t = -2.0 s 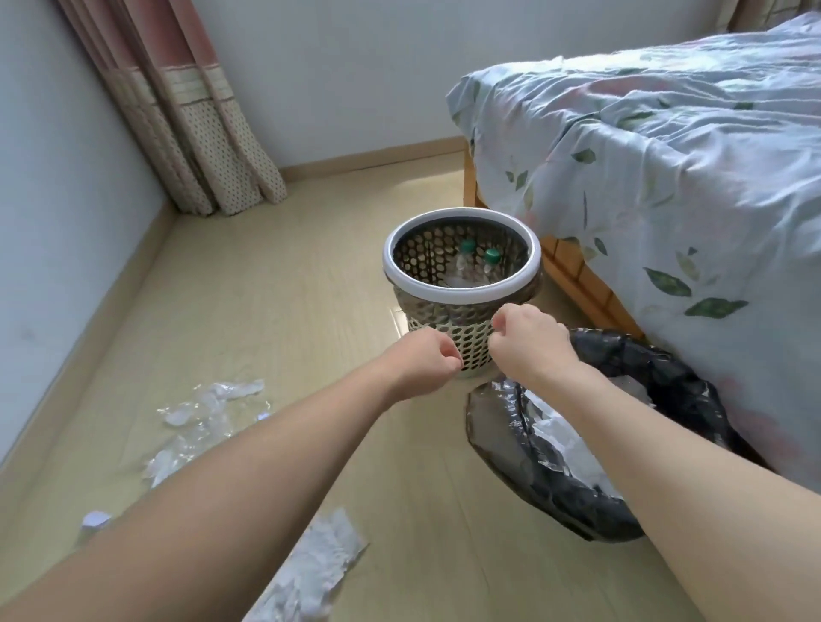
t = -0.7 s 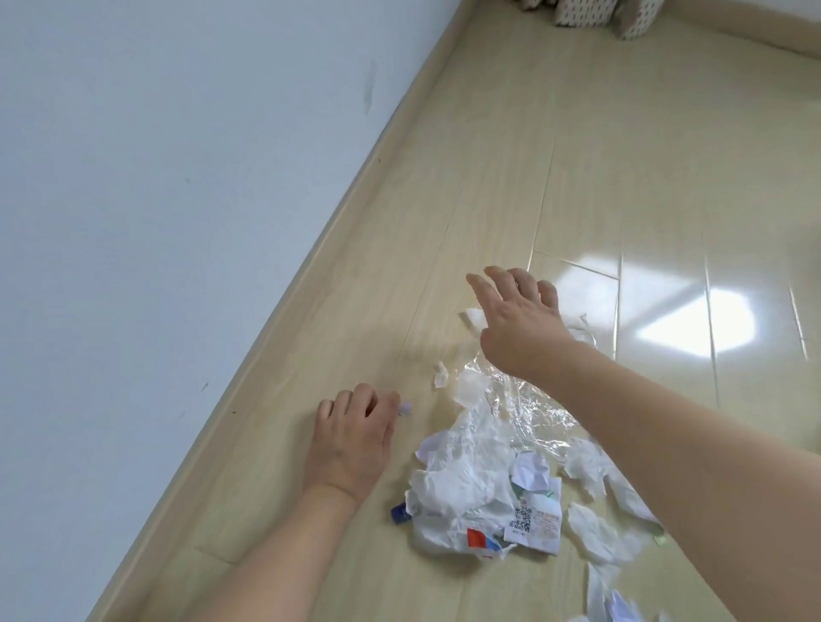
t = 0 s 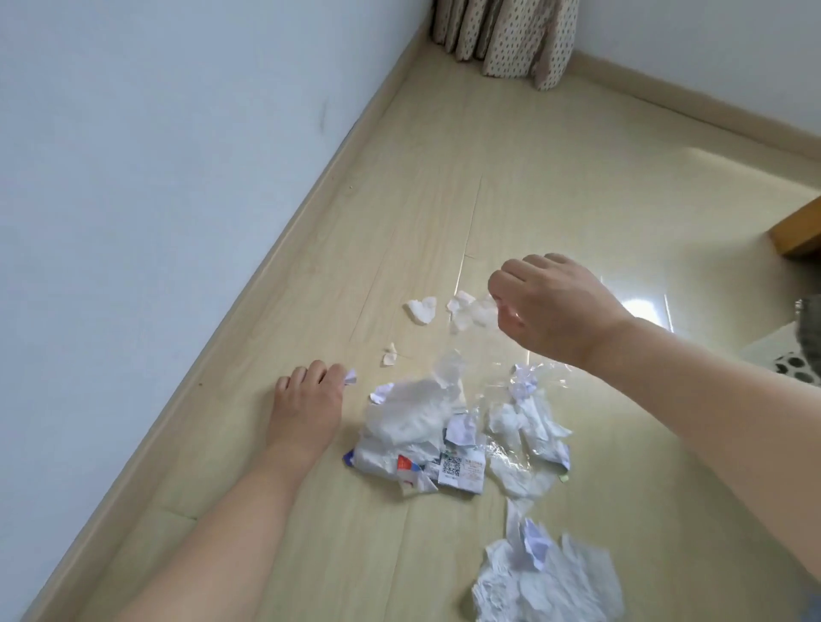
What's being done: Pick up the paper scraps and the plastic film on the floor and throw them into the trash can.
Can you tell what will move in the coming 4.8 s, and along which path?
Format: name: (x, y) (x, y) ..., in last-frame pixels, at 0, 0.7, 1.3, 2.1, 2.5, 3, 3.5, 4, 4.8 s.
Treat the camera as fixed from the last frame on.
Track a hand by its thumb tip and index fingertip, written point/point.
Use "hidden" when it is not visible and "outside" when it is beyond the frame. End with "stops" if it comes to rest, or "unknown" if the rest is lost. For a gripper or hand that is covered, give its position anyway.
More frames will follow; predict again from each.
small lavender paper ball: (349, 377) (790, 391) outside outside outside stops
clear plastic film: (488, 327) outside outside outside outside stops
tiny white paper scrap: (389, 355) (389, 355) (389, 355) (389, 355) (389, 355) (389, 355) (389, 355) (419, 299) (417, 308)
white tissue strip: (481, 312) (481, 312) (481, 312) (481, 312) (481, 312) (481, 312) (481, 312) (479, 309) (555, 304)
left hand: (329, 394)/(336, 388) (658, 344)/(669, 373) outside outside outside (652, 386)/(629, 374) (404, 323)/(417, 297) (411, 310)/(408, 314) (405, 304)/(403, 313)
right hand: (512, 302)/(512, 301) outside outside outside outside (774, 430)/(746, 384) (541, 326)/(530, 311) (494, 318)/(493, 310) (584, 292)/(574, 290)

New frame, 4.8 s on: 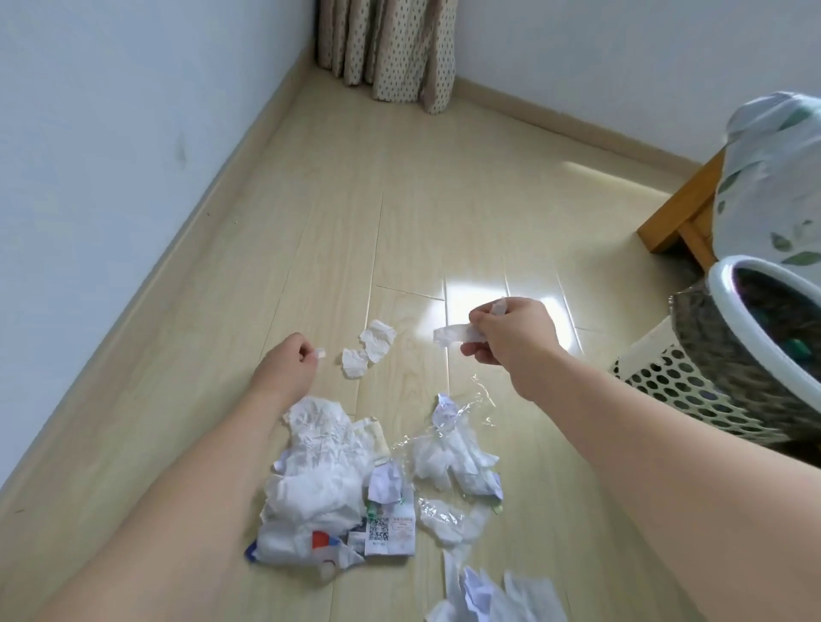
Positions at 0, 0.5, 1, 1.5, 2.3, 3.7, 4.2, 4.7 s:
tiny white paper scrap: (319, 354) (673, 416) outside hidden hidden hidden hidden hidden
white tissue strip: (459, 333) (801, 418) outside hidden hidden hidden hidden hidden
small white tissue scrap: (354, 363) (354, 363) (354, 363) (354, 363) (365, 352) (356, 350) (465, 314) outside
small crumpled white tissue scrap: (377, 340) (377, 340) (377, 340) (377, 340) (377, 340) (440, 331) (602, 387) outside
left hand: (306, 351)/(305, 361) (655, 408)/(652, 422) outside outside (373, 366)/(364, 341) (354, 347)/(349, 346) (469, 317)/(461, 329) outside
right hand: (483, 320)/(473, 320) outside outside outside (459, 359)/(446, 343) (438, 323)/(452, 339) (600, 375)/(612, 401) outside

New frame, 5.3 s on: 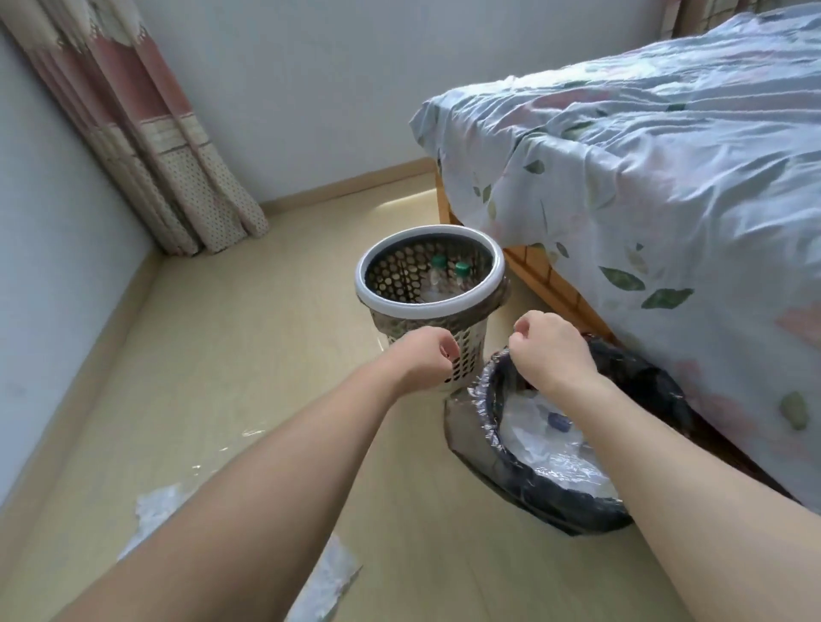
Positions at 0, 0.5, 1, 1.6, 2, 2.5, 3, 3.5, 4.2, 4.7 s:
white tissue sheet: (159, 508) (159, 508) (159, 508) (124, 526) (56, 508) (47, 521) (359, 316) (570, 397) (555, 407) (512, 413)
clear plastic film sheet: (227, 491) (227, 491) (227, 491) (196, 497) (134, 439) (180, 414) (451, 338) (604, 421) (571, 427) (571, 427)
left hand: (441, 362)/(459, 355) outside/(11, 554) (72, 522)/(99, 507) (103, 516)/(106, 514) (55, 496)/(54, 491) (78, 481)/(64, 480) (371, 293)/(353, 291) (560, 440)/(562, 443) (531, 429)/(538, 420) (270, 389)/(291, 392)
right hand: (519, 334)/(515, 333) (207, 481)/(198, 455) (178, 473)/(160, 452) (180, 458)/(185, 465) (140, 430)/(148, 435) (193, 378)/(204, 387) (480, 301)/(487, 289) (607, 350)/(605, 327) (592, 345)/(577, 334) (348, 365)/(341, 348)

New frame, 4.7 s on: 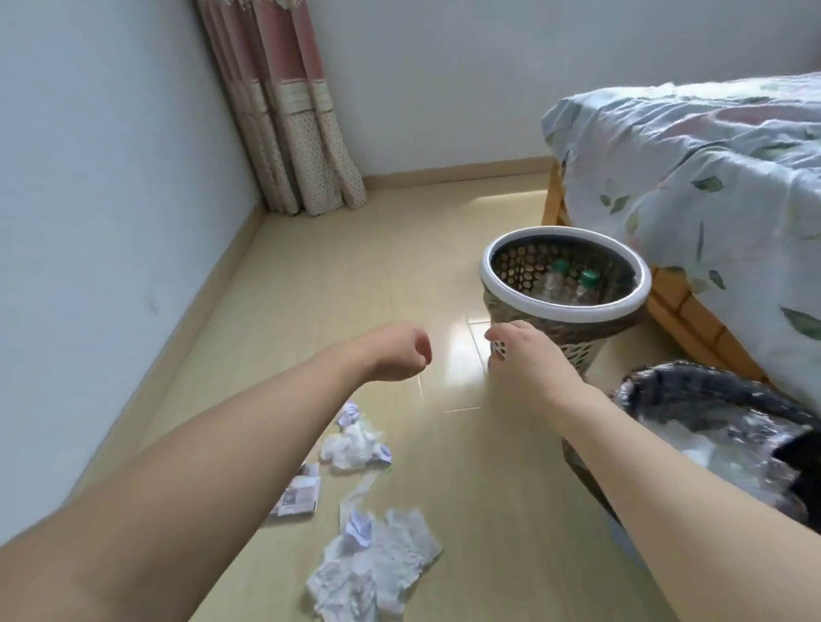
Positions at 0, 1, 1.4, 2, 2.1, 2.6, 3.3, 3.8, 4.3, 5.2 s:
beige paper scrap: (278, 443) (278, 443) (272, 442) (278, 437) (280, 444) (446, 379) (702, 432) stops
thin white paper scrap: hidden hidden (214, 445) (229, 460) (242, 469) (350, 384) hidden hidden hidden hidden
small blue wrapper: (208, 520) (208, 520) (208, 520) (208, 520) (208, 520) (208, 520) (208, 520) (208, 520) (208, 520) (209, 562)
small translucent scrap: hidden hidden hidden hidden hidden (225, 537) (225, 537) (225, 537) (225, 537) (183, 511)
crumpled white tissue wad: (231, 468) (231, 468) (236, 453) (258, 468) (271, 480) (280, 496) stops
left hand: (414, 356)/(427, 363) (207, 448)/(213, 440) (209, 447)/(214, 449) (221, 462)/(228, 468) (236, 468)/(240, 473) (345, 369)/(346, 373) (701, 433)/(697, 436) (337, 381)/(349, 381) (217, 530)/(216, 499) (170, 523)/(183, 517)
right hand: (497, 350)/(486, 332) (280, 428)/(278, 416) (273, 434)/(277, 434) (270, 422)/(269, 429) (275, 426)/(273, 436) (444, 358)/(444, 365) (760, 387)/(756, 387) (449, 398)/(445, 403) (279, 506)/(287, 496) (194, 550)/(205, 543)

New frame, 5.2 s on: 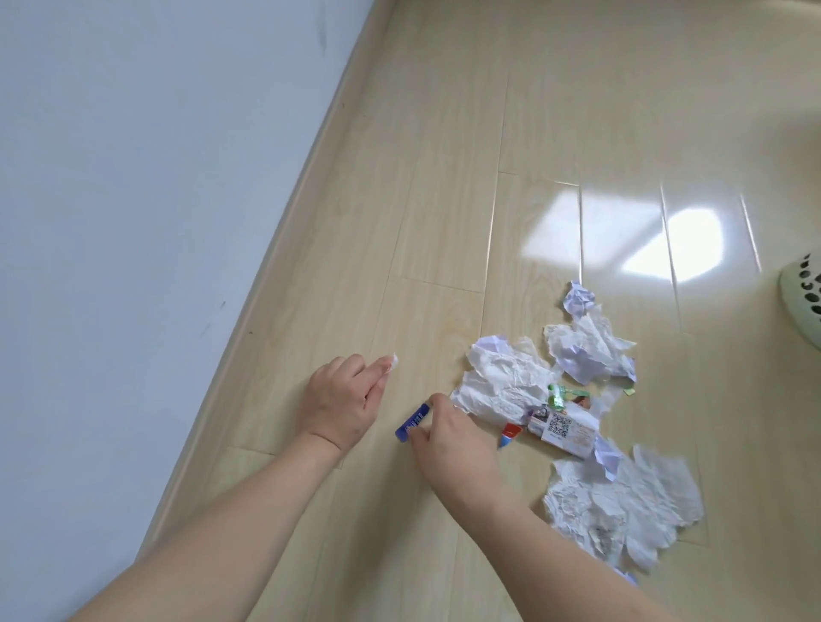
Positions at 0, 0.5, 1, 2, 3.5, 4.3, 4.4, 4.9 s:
small blue wrapper: (412, 422) (412, 425) (630, 360) hidden hidden hidden hidden hidden
small translucent scrap: (391, 362) (388, 355) (509, 353) hidden hidden hidden hidden hidden
small red and blue wrapper: (509, 433) (509, 433) (509, 433) hidden hidden (795, 407) (780, 409) outside
printed wrapper with QR code: (564, 430) (564, 430) (564, 430) hidden (571, 436) outside outside outside
long torn white tissue: hidden hidden hidden hidden hidden (663, 378) (665, 394) (681, 410)
left hand: (380, 373)/(387, 366) (377, 370)/(386, 359) (503, 362)/(513, 389) outside (514, 433)/(507, 440) (789, 406)/(799, 417) (773, 406)/(774, 415) outside
right hand: (423, 421)/(428, 413) (421, 418)/(413, 427) (700, 378)/(658, 386) outside (595, 411)/(605, 417) outside outside outside

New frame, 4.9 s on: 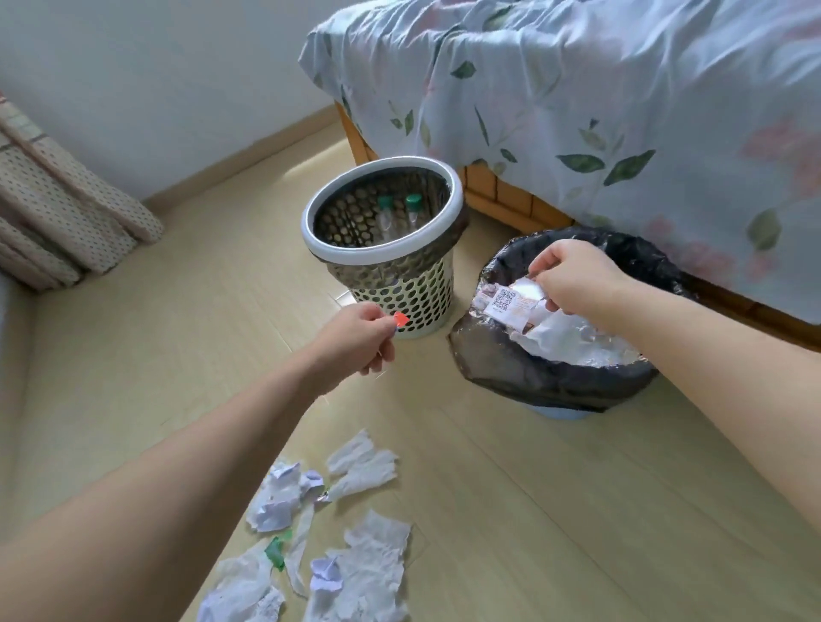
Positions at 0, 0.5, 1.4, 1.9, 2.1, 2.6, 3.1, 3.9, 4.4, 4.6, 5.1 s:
printed wrapper with QR code: (509, 305) hidden hidden hidden hidden (495, 356) hidden hidden hidden hidden hidden
folded lavender paper scrap: (326, 575) (326, 575) (326, 575) (299, 553) (286, 553) (304, 478) (492, 271) hidden hidden hidden hidden
white paper piece: (257, 615) (257, 615) (257, 615) (265, 603) (270, 608) outside (415, 342) hidden hidden hidden hidden
left hand: (396, 324)/(390, 340) (409, 293)/(410, 314) outside outside/(249, 605) outside/(260, 617) outside (400, 339)/(399, 326) (232, 564)/(239, 555) outside outside outside
right hand: (548, 279)/(528, 276) (534, 268)/(523, 253) (293, 562)/(307, 529) (296, 545)/(297, 554) (284, 553)/(285, 561) (295, 479)/(319, 483) (499, 267)/(504, 282) (333, 435)/(323, 411) (278, 570)/(284, 554) (269, 540)/(284, 528) (270, 537)/(275, 533)

